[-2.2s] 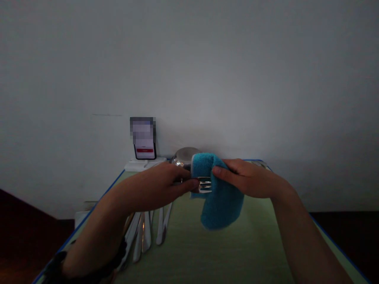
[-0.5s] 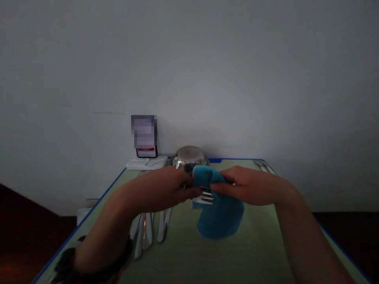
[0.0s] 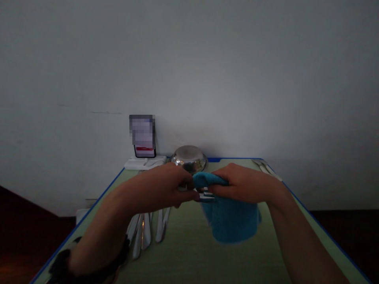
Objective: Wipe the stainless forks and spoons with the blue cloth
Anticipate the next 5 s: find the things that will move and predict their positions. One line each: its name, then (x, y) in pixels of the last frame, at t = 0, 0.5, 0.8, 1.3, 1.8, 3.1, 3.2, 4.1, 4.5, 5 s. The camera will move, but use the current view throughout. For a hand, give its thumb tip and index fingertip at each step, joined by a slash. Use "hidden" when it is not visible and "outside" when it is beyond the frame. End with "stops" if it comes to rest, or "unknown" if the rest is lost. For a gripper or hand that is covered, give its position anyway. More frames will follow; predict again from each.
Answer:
white-handled stainless fork: (190, 190) (190, 182) (189, 182) (190, 183) (190, 183) (180, 175) (179, 170) (164, 149) (163, 155) (180, 146)
blue cloth: (230, 210) (225, 195) (227, 199) (228, 200) (228, 201) (228, 180) (224, 180) (186, 177) (226, 160) (224, 196)
left hand: (200, 195)/(192, 202) (194, 188)/(189, 188) (194, 189)/(192, 187) (195, 188)/(189, 188) (194, 187)/(189, 187) (186, 176)/(182, 182) (183, 171)/(178, 177) (170, 157)/(164, 165) (172, 156)/(170, 159) (198, 155)/(196, 160)
right hand: (210, 191)/(212, 195) (220, 182)/(224, 186) (212, 184)/(217, 188) (216, 182)/(224, 187) (217, 178)/(226, 185) (232, 161)/(229, 170) unknown

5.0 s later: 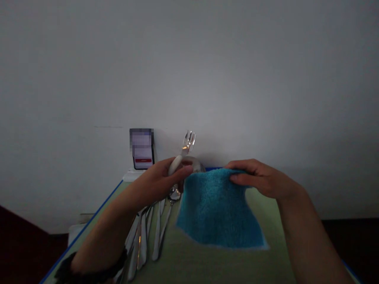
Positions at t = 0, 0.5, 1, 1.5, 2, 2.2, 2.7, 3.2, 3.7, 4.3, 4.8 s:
white-handled stainless fork: (177, 161) (182, 166) (170, 166) (167, 166) (181, 171) (192, 175) (190, 173) (196, 183) (195, 187) (205, 180) (197, 188)
blue cloth: (218, 209) (231, 218) (214, 211) (209, 196) (192, 206) (196, 215) (228, 206) (220, 173) (220, 203) (230, 201) (225, 208)
left hand: (193, 169)/(193, 174) (195, 191)/(193, 184) (180, 183)/(178, 184) (182, 185)/(174, 186) (192, 191)/(188, 190) (200, 196)/(197, 194) (196, 186)/(190, 187) (203, 185)/(196, 195) (199, 193)/(196, 193) (182, 185)/(190, 173) (195, 195)/(189, 199)
right hand: (230, 180)/(221, 180) (229, 182)/(220, 175) (244, 192)/(227, 178) (232, 162)/(231, 157) (227, 188)/(217, 180) (219, 215)/(209, 198) (229, 189)/(224, 185) (218, 170)/(214, 173) (203, 194)/(206, 189) (218, 188)/(215, 185) (210, 190)/(206, 190)

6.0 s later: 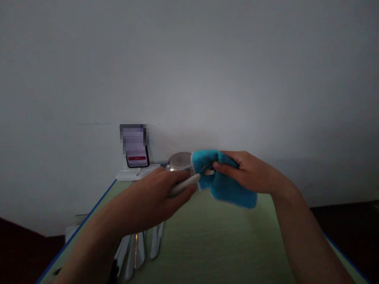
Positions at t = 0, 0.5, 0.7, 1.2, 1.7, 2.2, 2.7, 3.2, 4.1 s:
white-handled stainless fork: (193, 180) (192, 180) (193, 179) (192, 180) (188, 176) (187, 170) (186, 170) (184, 177) (182, 186)
blue cloth: (224, 180) (219, 193) (220, 193) (225, 205) (230, 195) (226, 191) (221, 186) (220, 192) (222, 200)
left hand: (196, 188)/(192, 189) (192, 188)/(187, 193) (194, 189)/(188, 194) (191, 189)/(181, 196) (189, 185)/(183, 188) (189, 181)/(195, 169) (188, 177)/(191, 169) (190, 181)/(188, 185) (191, 187)/(186, 194)
right hand: (216, 165)/(213, 170) (204, 174)/(201, 176) (205, 188)/(201, 179) (203, 180)/(206, 181) (216, 174)/(212, 173) (213, 166)/(208, 168) (216, 166)/(218, 175) (207, 178)/(210, 184) (216, 202)/(205, 188)

